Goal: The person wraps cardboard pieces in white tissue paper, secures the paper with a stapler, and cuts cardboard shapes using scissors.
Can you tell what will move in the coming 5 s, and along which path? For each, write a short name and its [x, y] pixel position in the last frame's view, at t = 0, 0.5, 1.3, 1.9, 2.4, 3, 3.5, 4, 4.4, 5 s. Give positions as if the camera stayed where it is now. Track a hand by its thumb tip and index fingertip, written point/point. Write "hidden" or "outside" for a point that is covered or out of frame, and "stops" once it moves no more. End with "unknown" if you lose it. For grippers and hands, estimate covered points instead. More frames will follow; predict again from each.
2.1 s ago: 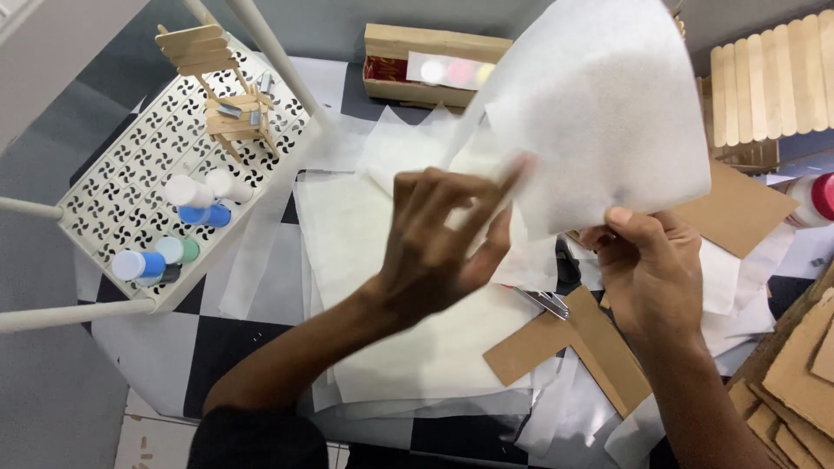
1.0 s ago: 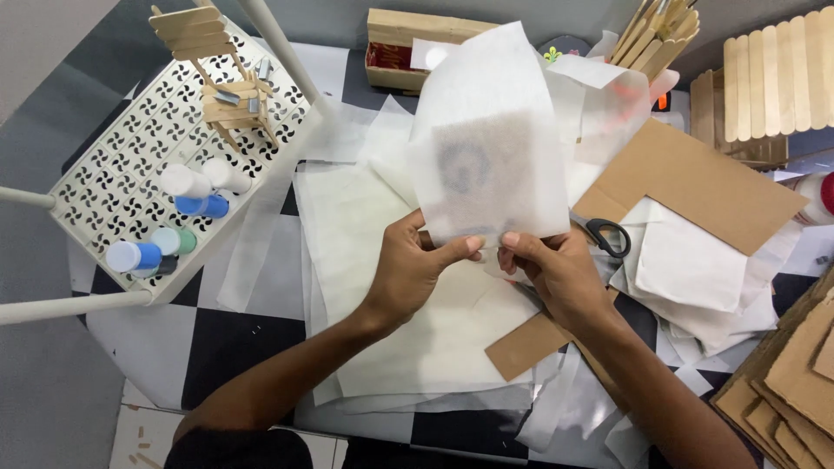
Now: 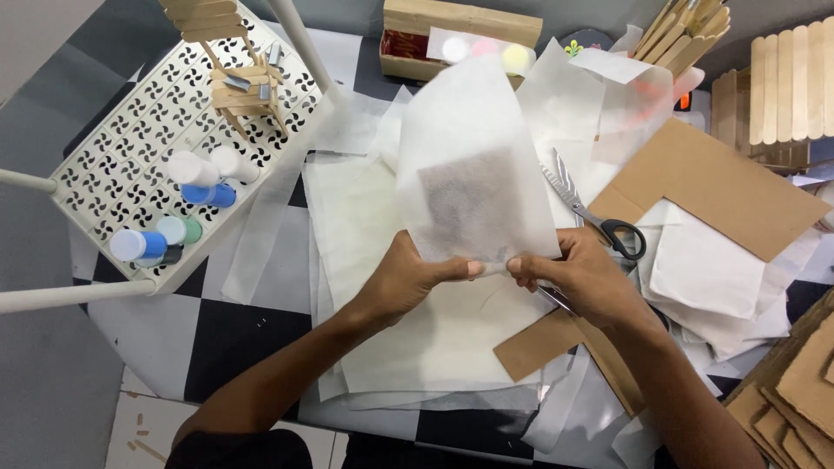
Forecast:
cardboard square wrapped in white tissue paper: [469, 176] [467, 178] [465, 176] [426, 149] [423, 158] [427, 177] [427, 191] stops
metal stapler with orange tip: [554, 298] [554, 298] [554, 298] [554, 298] [547, 292] [510, 283] [512, 281] [514, 287] [514, 288] [521, 290]
left hand: [478, 273]/[466, 250] [488, 270]/[475, 243] [489, 271]/[477, 226] [455, 237]/[447, 210] [452, 236]/[447, 209] [471, 256]/[453, 218] [477, 260]/[462, 233] [478, 261]/[464, 234] [477, 261]/[462, 235] [477, 268]/[463, 239]
right hand: [510, 269]/[512, 267] [513, 264]/[515, 259] [510, 268]/[513, 245] [582, 284]/[604, 300] [526, 300]/[575, 318] [497, 256]/[488, 282] [487, 252]/[501, 287] [481, 258]/[503, 284] stops

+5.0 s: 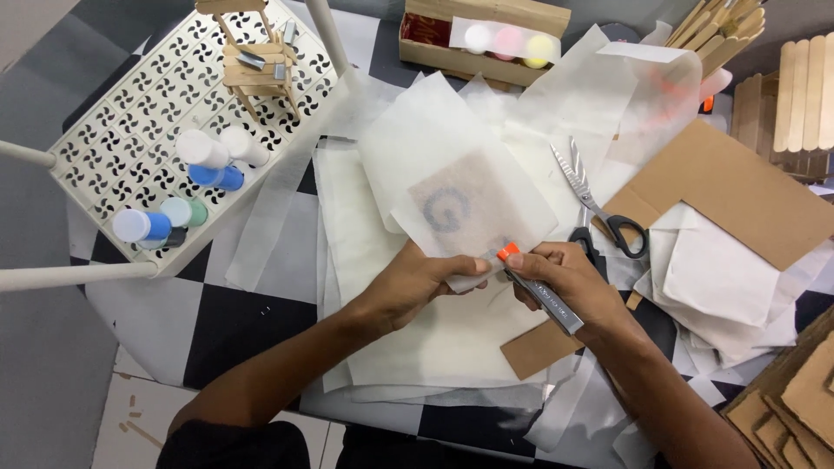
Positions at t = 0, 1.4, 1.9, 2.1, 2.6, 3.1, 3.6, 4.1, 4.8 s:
cardboard square wrapped in white tissue paper: [452, 182] [453, 186] [454, 181] [454, 183] [457, 159] [490, 145] [536, 193] [521, 176] [485, 221]
metal stapler with orange tip: [541, 289] [535, 298] [542, 298] [541, 300] [560, 300] [552, 316] stops
left hand: [497, 265]/[480, 234] [497, 267]/[477, 227] [496, 276]/[482, 235] [494, 275]/[484, 234] [469, 258]/[460, 239] [458, 233]/[451, 234] [465, 253]/[479, 250] [470, 250]/[472, 247] [474, 229]/[475, 202]
right hand: [503, 258]/[521, 282] [500, 265]/[511, 286] [502, 269]/[520, 289] [502, 271]/[525, 295] [519, 268]/[522, 286] [519, 272]/[538, 261] [590, 219]/[607, 204] [540, 253]/[547, 214] [524, 278]/[514, 262]

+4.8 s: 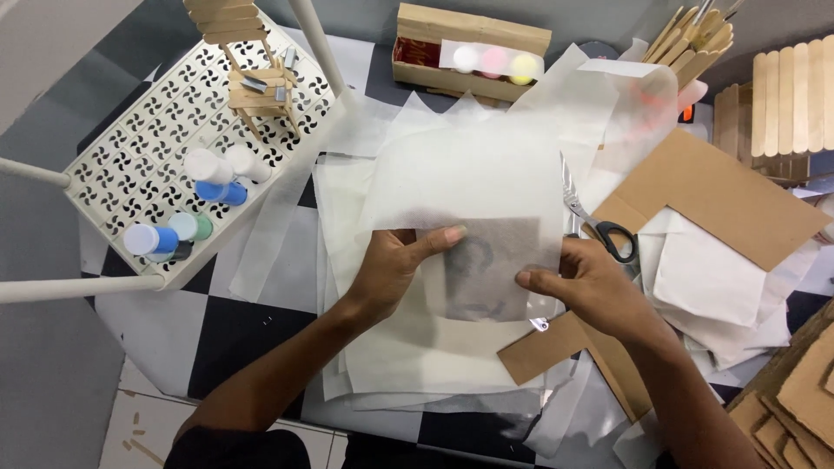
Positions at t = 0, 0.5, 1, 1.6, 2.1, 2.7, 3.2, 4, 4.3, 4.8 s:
cardboard square wrapped in white tissue paper: [476, 228] [437, 198] [464, 241] [464, 242] [462, 242] [458, 261] [468, 311] [481, 231] [484, 216] [505, 197]
black-handled scissors: [588, 221] [581, 219] [579, 219] [597, 216] [642, 195] [652, 175] [553, 223] [666, 181] [584, 204] [630, 171]
left hand: [464, 235]/[465, 211] [415, 196]/[419, 198] [458, 242]/[455, 244] [458, 243]/[463, 228] [463, 246]/[423, 258] [458, 261]/[474, 251] [475, 318]/[477, 314] [455, 240]/[446, 239] [459, 235]/[463, 223] [429, 193]/[462, 196]
right hand: [515, 282]/[506, 267] [589, 236]/[595, 230] [575, 260]/[602, 226] [604, 257]/[602, 222] [610, 226]/[646, 188] [617, 211]/[643, 178] [533, 274]/[541, 225] [630, 210]/[643, 183] [542, 246]/[572, 210] [583, 201]/[633, 170]

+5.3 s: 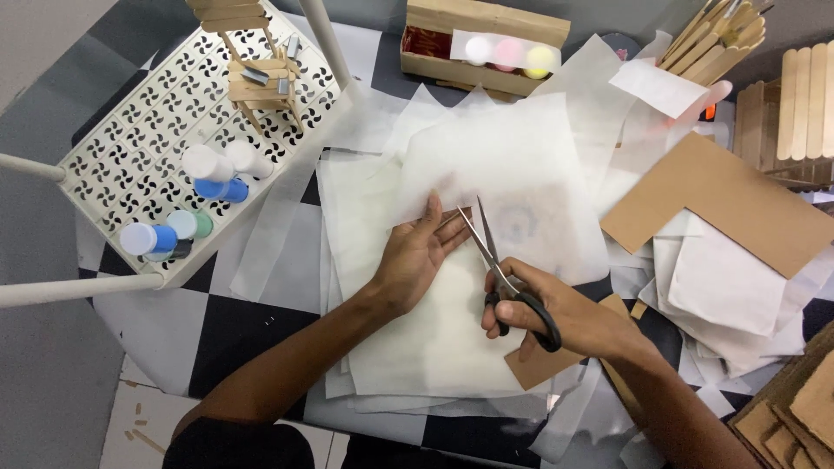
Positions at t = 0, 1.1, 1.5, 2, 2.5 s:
cardboard square wrapped in white tissue paper: [515, 189] [478, 188] [481, 196] [488, 178] [507, 186]
black-handled scissors: [500, 276] [570, 245] [609, 223] [661, 192] [612, 198]
left hand: [436, 190]/[471, 200] [474, 230]/[475, 220] [484, 226]/[473, 249] [473, 209]/[480, 202] [482, 200]/[485, 198]
right hand: [488, 307]/[481, 297] [548, 284]/[542, 257] [572, 263]/[574, 232] [619, 231]/[625, 200] [577, 238]/[587, 211]

